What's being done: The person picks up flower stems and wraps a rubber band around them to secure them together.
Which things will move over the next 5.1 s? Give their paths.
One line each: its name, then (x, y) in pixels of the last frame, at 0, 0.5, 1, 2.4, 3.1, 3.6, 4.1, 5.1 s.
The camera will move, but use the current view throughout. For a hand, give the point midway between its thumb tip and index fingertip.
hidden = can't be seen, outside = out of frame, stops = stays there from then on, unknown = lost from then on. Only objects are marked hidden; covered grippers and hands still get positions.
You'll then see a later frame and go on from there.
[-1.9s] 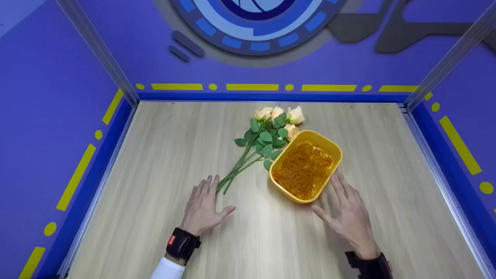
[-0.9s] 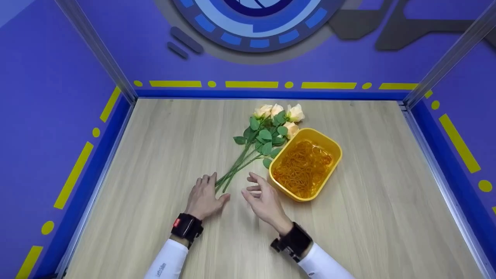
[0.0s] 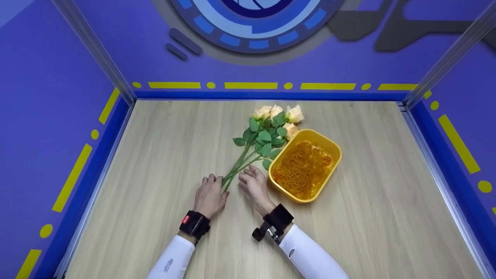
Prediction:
bunch of peach roses: (257, 143) (256, 143) (255, 145) (259, 132) (280, 132) (292, 130) (286, 132) (267, 138)
left hand: (228, 188) (223, 187) (223, 188) (238, 192) (257, 204) (264, 205) (274, 192) (276, 195)
right hand: (248, 173) (248, 171) (248, 173) (251, 146) (273, 139) (284, 144) (280, 148) (264, 149)

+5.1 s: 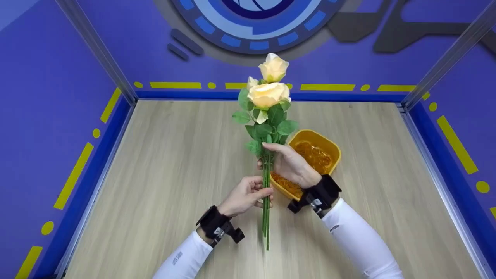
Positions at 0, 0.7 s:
bunch of peach roses: (267, 137) (243, 133)
left hand: (276, 193) (264, 183)
right hand: (264, 148) (302, 147)

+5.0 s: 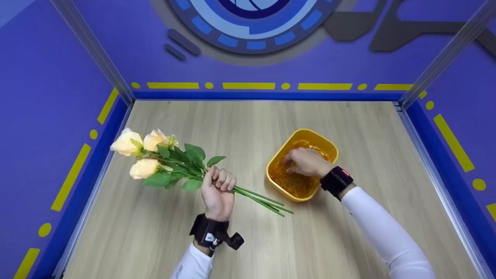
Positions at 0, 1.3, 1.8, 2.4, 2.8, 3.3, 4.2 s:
bunch of peach roses: (193, 170) (188, 165) (190, 163) (192, 165) (195, 164) (198, 166) (205, 166)
amber rubber band: hidden (299, 162) (295, 180) (280, 188) (268, 185) (259, 180) (258, 176)
left hand: (217, 176) (213, 170) (215, 169) (218, 171) (221, 172) (223, 172) (229, 174)
right hand: (288, 170) (303, 164) (300, 180) (284, 187) (273, 184) (266, 178) (264, 163)

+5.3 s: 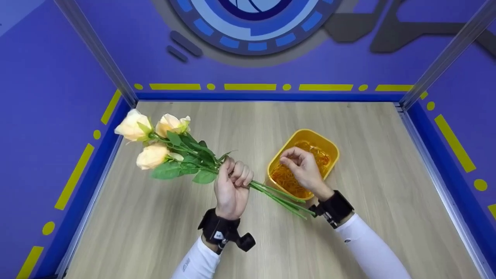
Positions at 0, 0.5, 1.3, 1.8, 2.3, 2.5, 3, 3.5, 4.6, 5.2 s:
bunch of peach roses: (205, 160) (205, 158) (204, 158) (206, 159) (214, 164) (214, 164) (215, 166) (211, 165) (204, 162) (202, 161)
amber rubber band: (271, 174) (266, 183) (256, 191) (260, 190) (266, 187) (268, 185) (272, 179) (272, 179) (261, 187) (256, 192)
left hand: (232, 168) (231, 166) (231, 163) (235, 166) (243, 174) (243, 175) (242, 178) (237, 174) (230, 168) (230, 168)
right hand: (284, 161) (273, 184) (257, 212) (267, 205) (270, 188) (274, 177) (281, 163) (280, 163) (260, 196) (256, 207)

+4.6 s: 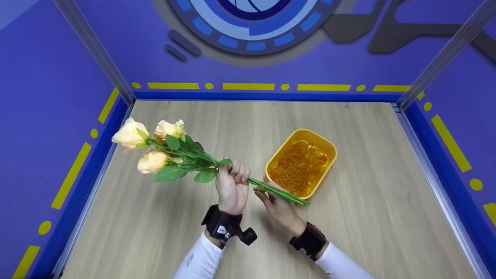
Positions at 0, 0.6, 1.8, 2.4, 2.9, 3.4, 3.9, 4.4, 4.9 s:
bunch of peach roses: (203, 160) (201, 160) (211, 159) (213, 158) (210, 161) (197, 167) (188, 167) (188, 166) (193, 167)
amber rubber band: (260, 186) (254, 191) (267, 183) (271, 183) (266, 187) (257, 182) (260, 182) (266, 181) (266, 184)
left hand: (229, 167) (229, 167) (237, 173) (237, 172) (234, 170) (221, 168) (211, 165) (212, 165) (219, 169)
right hand: (259, 195) (255, 206) (279, 170) (280, 168) (271, 182) (266, 192) (279, 194) (291, 191) (285, 194)

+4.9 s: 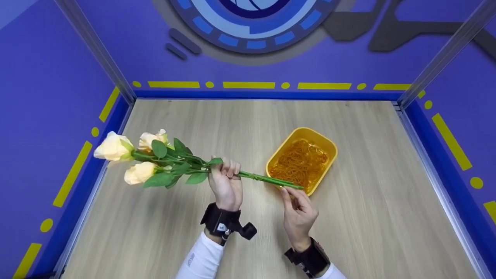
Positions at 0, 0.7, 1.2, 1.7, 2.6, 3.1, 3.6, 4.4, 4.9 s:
bunch of peach roses: (194, 165) (201, 167) (210, 167) (215, 167) (240, 148) (242, 151) (242, 147) (245, 155) (246, 158)
amber rubber band: (266, 182) (271, 187) (270, 191) (267, 193) (271, 189) (260, 193) (253, 196) (245, 198) (247, 200)
left hand: (219, 167) (227, 170) (235, 174) (239, 175) (255, 169) (257, 172) (251, 167) (249, 169) (250, 174)
right hand: (285, 191) (291, 194) (280, 182) (273, 199) (280, 200) (266, 207) (283, 191) (328, 183) (334, 186)

